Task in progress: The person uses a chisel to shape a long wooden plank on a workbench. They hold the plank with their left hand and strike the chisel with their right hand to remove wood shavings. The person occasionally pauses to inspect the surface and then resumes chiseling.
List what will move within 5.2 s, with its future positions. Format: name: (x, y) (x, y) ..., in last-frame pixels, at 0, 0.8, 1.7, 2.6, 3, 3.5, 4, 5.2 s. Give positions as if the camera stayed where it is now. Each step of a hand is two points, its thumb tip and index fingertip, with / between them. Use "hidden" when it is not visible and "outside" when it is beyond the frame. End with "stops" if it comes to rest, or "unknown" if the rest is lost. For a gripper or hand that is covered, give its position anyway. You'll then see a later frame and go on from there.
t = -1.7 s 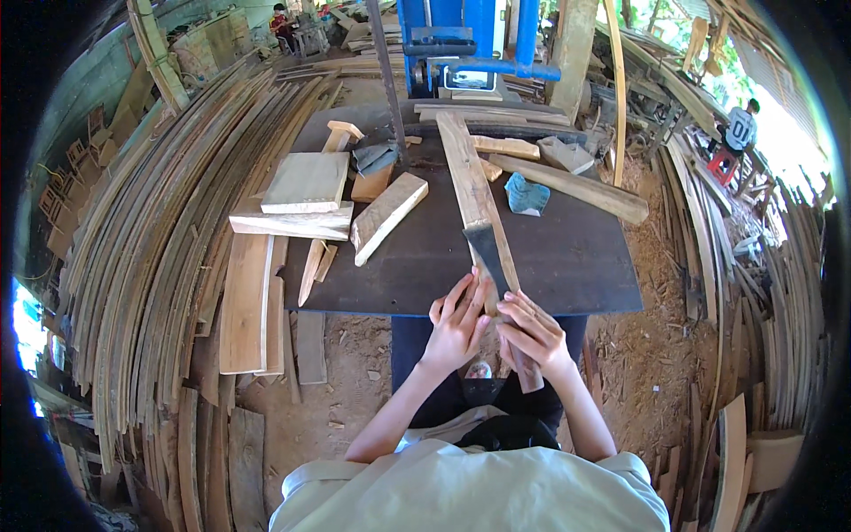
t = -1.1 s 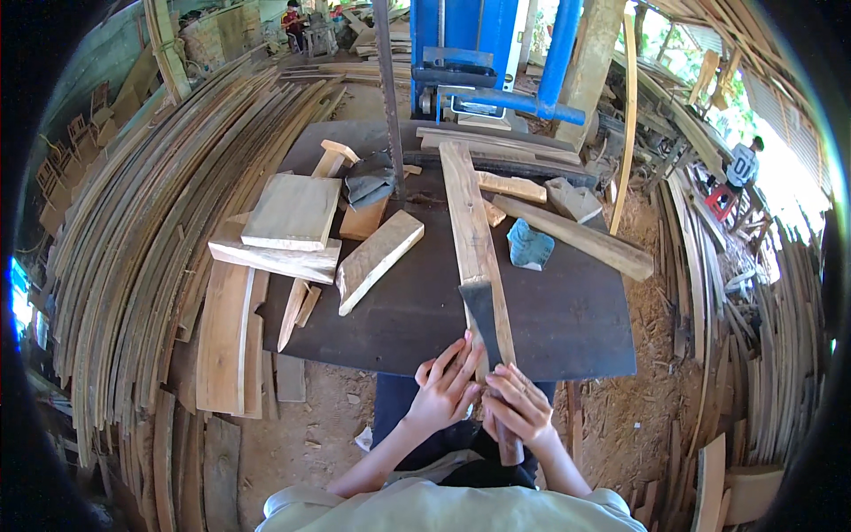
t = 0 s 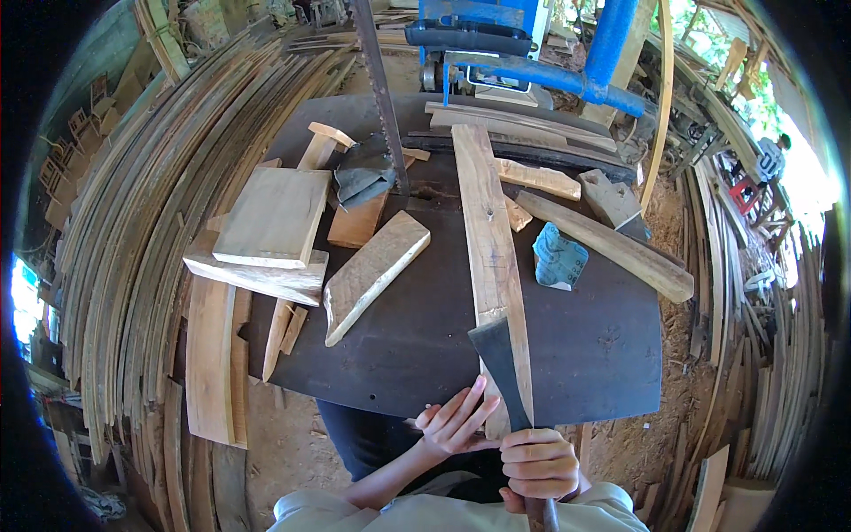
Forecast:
wide-blade chisel with wooden handle: (519, 419) (504, 430) (519, 428) (525, 448) (541, 445) (538, 426) (537, 415) (544, 406)
long flat wooden plank: (493, 263) (501, 267) (495, 274) (500, 277) stops
left hand: (504, 432)/(491, 395) (493, 410)/(494, 380) (508, 439)/(493, 397) (509, 433)/(496, 395) (510, 435)/(498, 395) stops
right hand: (506, 477)/(515, 480) (483, 469)/(496, 473) (505, 484)/(515, 486) (509, 503)/(519, 501) (528, 503)/(535, 500) (525, 473)/(530, 480) (525, 462)/(529, 466) (534, 458)/(540, 461)

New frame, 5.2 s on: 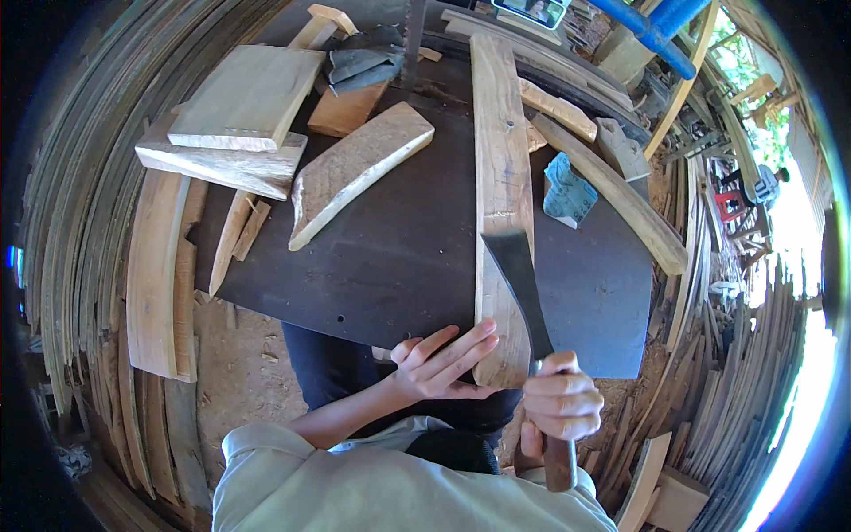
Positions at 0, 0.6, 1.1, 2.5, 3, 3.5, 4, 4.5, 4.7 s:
wide-blade chisel with wooden handle: (543, 352) (542, 346) (539, 358) (538, 352) (537, 350) (531, 350) (530, 354) (531, 355) (528, 365)
right hand: (526, 412)/(531, 416) (525, 412)/(529, 417) (518, 413)/(523, 419) (513, 406)/(521, 412) (510, 410)/(517, 413) (508, 410)/(515, 415) (506, 410)/(513, 416) (508, 414)/(515, 420) (505, 422)/(511, 428)

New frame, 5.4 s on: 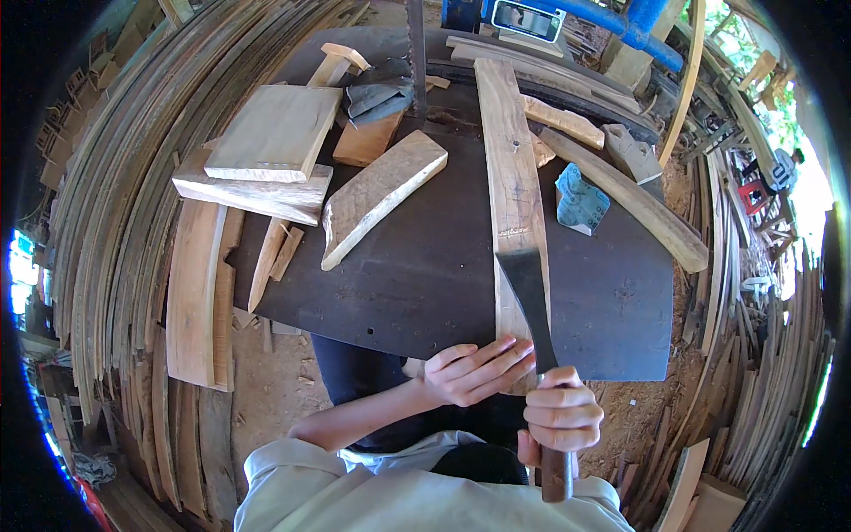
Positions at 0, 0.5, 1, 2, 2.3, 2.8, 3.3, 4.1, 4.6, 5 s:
wide-blade chisel with wooden handle: (547, 367) (547, 380) (538, 387) (535, 386) (538, 389) (542, 375) (543, 366) (542, 372) (540, 383) (541, 392)
right hand: (524, 421)/(532, 429) (527, 439)/(534, 444) (512, 445)/(520, 452) (510, 441)/(517, 450) (511, 443)/(518, 450) (515, 426)/(523, 439) (517, 419)/(526, 431) (515, 423)/(523, 436) (514, 436)/(525, 447) (513, 445)/(522, 457)

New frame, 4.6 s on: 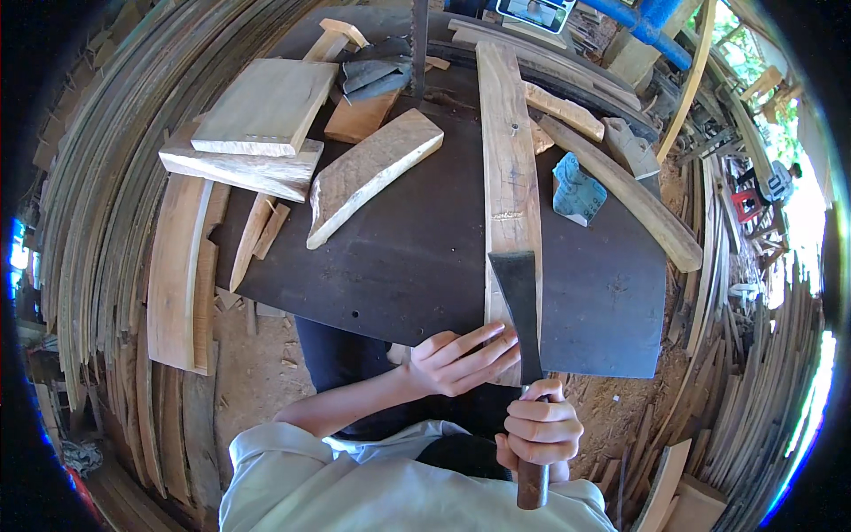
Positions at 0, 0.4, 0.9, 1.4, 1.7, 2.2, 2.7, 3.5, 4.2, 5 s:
wide-blade chisel with wooden handle: (531, 375) (531, 384) (534, 388) (518, 406) (520, 410) (516, 402) (520, 386) (523, 369) (516, 383) (509, 391)
left hand: (495, 357)/(518, 346) (494, 356)/(517, 347) (493, 351)/(513, 343) (489, 350)/(495, 350) (489, 352)/(492, 352) (486, 350)/(493, 353) (490, 353)/(500, 354) (489, 355)/(503, 351) (489, 357)/(497, 354) (485, 357)/(491, 355)
right hand: (502, 429)/(513, 441) (501, 439)/(509, 451) (508, 450)/(515, 457) (491, 459)/(498, 466) (491, 462)/(499, 469) (486, 454)/(494, 461) (492, 441)/(499, 452) (494, 425)/(502, 436) (485, 439)/(491, 447) (486, 457)/(487, 451)

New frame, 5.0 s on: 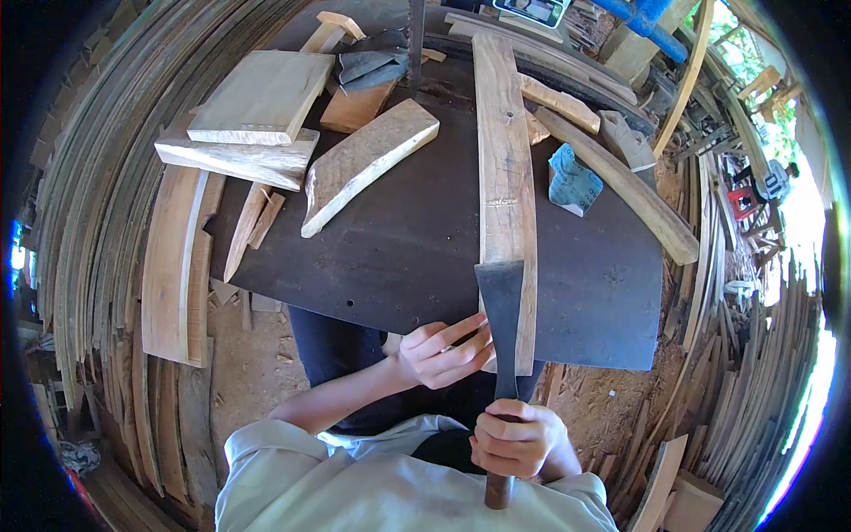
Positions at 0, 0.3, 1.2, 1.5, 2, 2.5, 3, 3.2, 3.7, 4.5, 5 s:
wide-blade chisel with wooden handle: (505, 382) (504, 379) (504, 392) (500, 387) (507, 375) (502, 370) (503, 370) (507, 375) (539, 355) (531, 351) (560, 345)
right hand: (483, 449)/(484, 442) (485, 449)/(485, 440) (483, 460)/(487, 452) (482, 456)/(485, 446) (488, 442)/(492, 434) (480, 439)/(484, 434) (474, 433)/(484, 432) (479, 435)/(489, 437) (514, 402)/(520, 417) (508, 399)/(515, 413) (548, 420)/(584, 376)

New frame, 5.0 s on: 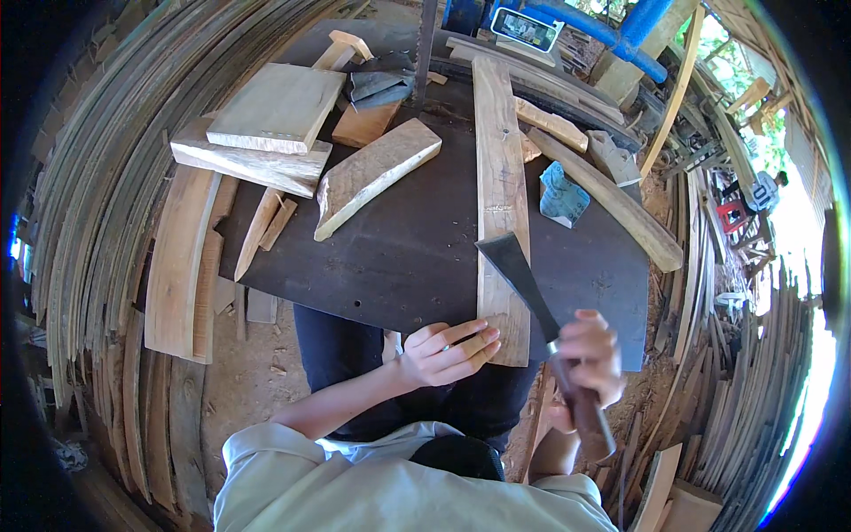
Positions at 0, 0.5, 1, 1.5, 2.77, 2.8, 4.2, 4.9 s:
wide-blade chisel with wooden handle: (553, 339) (604, 271) (616, 212) (613, 214) (605, 212) (603, 214) (591, 213) (586, 213)
right hand: (545, 410)/(577, 368) (661, 290)/(656, 272) (674, 198)/(660, 187) (669, 202)/(657, 191) (657, 205)/(643, 194) (655, 205)/(642, 195) (644, 206)/(631, 195) (643, 201)/(624, 195)

